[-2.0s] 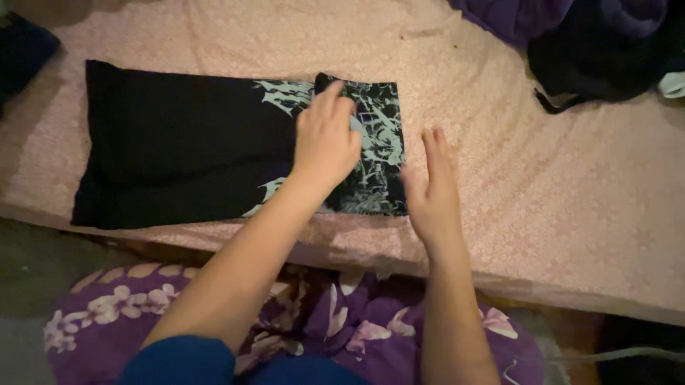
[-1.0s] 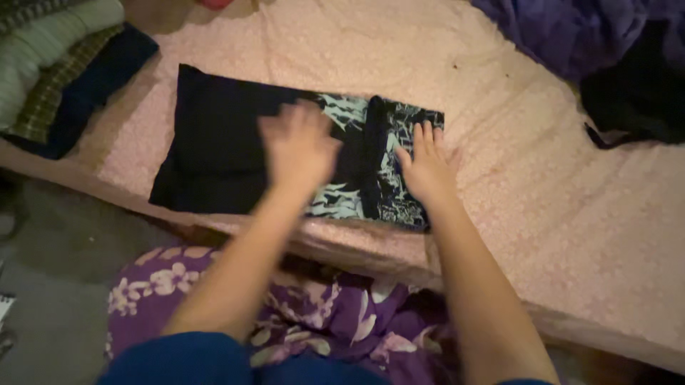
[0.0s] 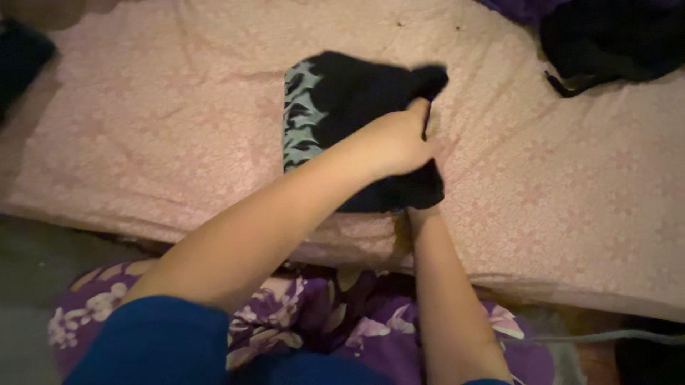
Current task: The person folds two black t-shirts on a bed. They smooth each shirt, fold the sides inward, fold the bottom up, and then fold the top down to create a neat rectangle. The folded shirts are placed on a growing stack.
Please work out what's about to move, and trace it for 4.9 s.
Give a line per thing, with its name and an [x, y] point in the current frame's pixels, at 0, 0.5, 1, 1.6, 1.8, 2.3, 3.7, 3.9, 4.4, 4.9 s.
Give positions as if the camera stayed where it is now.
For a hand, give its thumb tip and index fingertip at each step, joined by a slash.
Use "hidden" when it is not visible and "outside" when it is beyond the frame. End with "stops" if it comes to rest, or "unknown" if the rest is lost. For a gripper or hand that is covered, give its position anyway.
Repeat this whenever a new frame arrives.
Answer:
black t-shirt with pale gray graphic: [355, 130] [345, 161] [329, 162] [318, 163] [312, 179] [317, 192] [319, 204] [323, 214] outside outside
left hand: [434, 132]/[414, 95] [293, 93]/[292, 88] [248, 187]/[249, 186] [246, 205]/[235, 208] [245, 225]/[234, 230] [262, 246]/[265, 242] [267, 270]/[260, 247] [270, 272]/[260, 229] outside outside
right hand: [418, 141]/[413, 124] [468, 223]/[434, 193] [400, 143]/[405, 142] [388, 153]/[393, 162] [385, 170]/[391, 176] [385, 180]/[387, 181] [385, 232]/[396, 216] [408, 247]/[391, 234] outside outside

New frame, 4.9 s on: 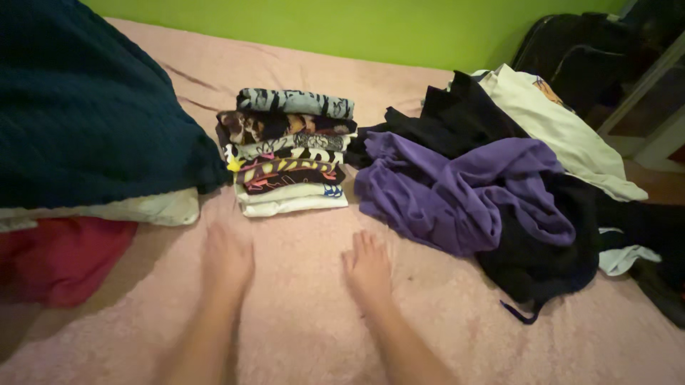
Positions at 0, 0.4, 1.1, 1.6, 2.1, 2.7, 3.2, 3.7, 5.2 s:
black t-shirt with red text: [661, 251] [661, 251] [661, 251] [677, 237] outside [471, 353] outside outside outside
left hand: [247, 213]/[222, 189] [308, 298]/[294, 270] [505, 328]/[493, 289] [515, 273]/[506, 238] [484, 290]/[470, 261] [365, 361]/[368, 340] outside outside [195, 379]/[165, 348]
right hand: [350, 230]/[356, 216] [360, 293]/[374, 266] [660, 364]/outside outside [619, 300]/[619, 293] outside outside outside [445, 378]/[475, 353]

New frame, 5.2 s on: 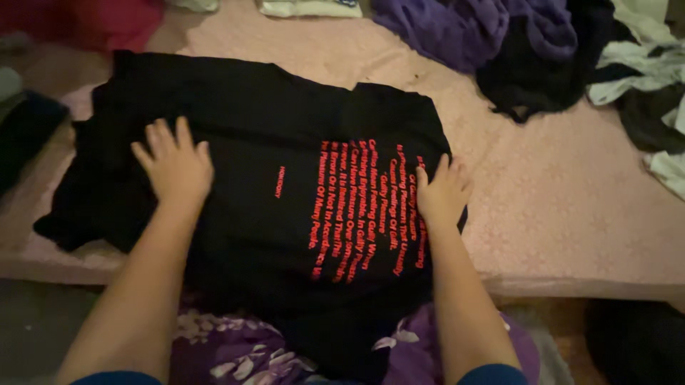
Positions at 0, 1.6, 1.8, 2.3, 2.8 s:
black t-shirt with red text: [273, 198] [280, 76] [429, 136] [296, 123] [277, 132]
right hand: [419, 169]/[448, 154] outside outside [201, 102]/[205, 45] [457, 149]/[482, 139]

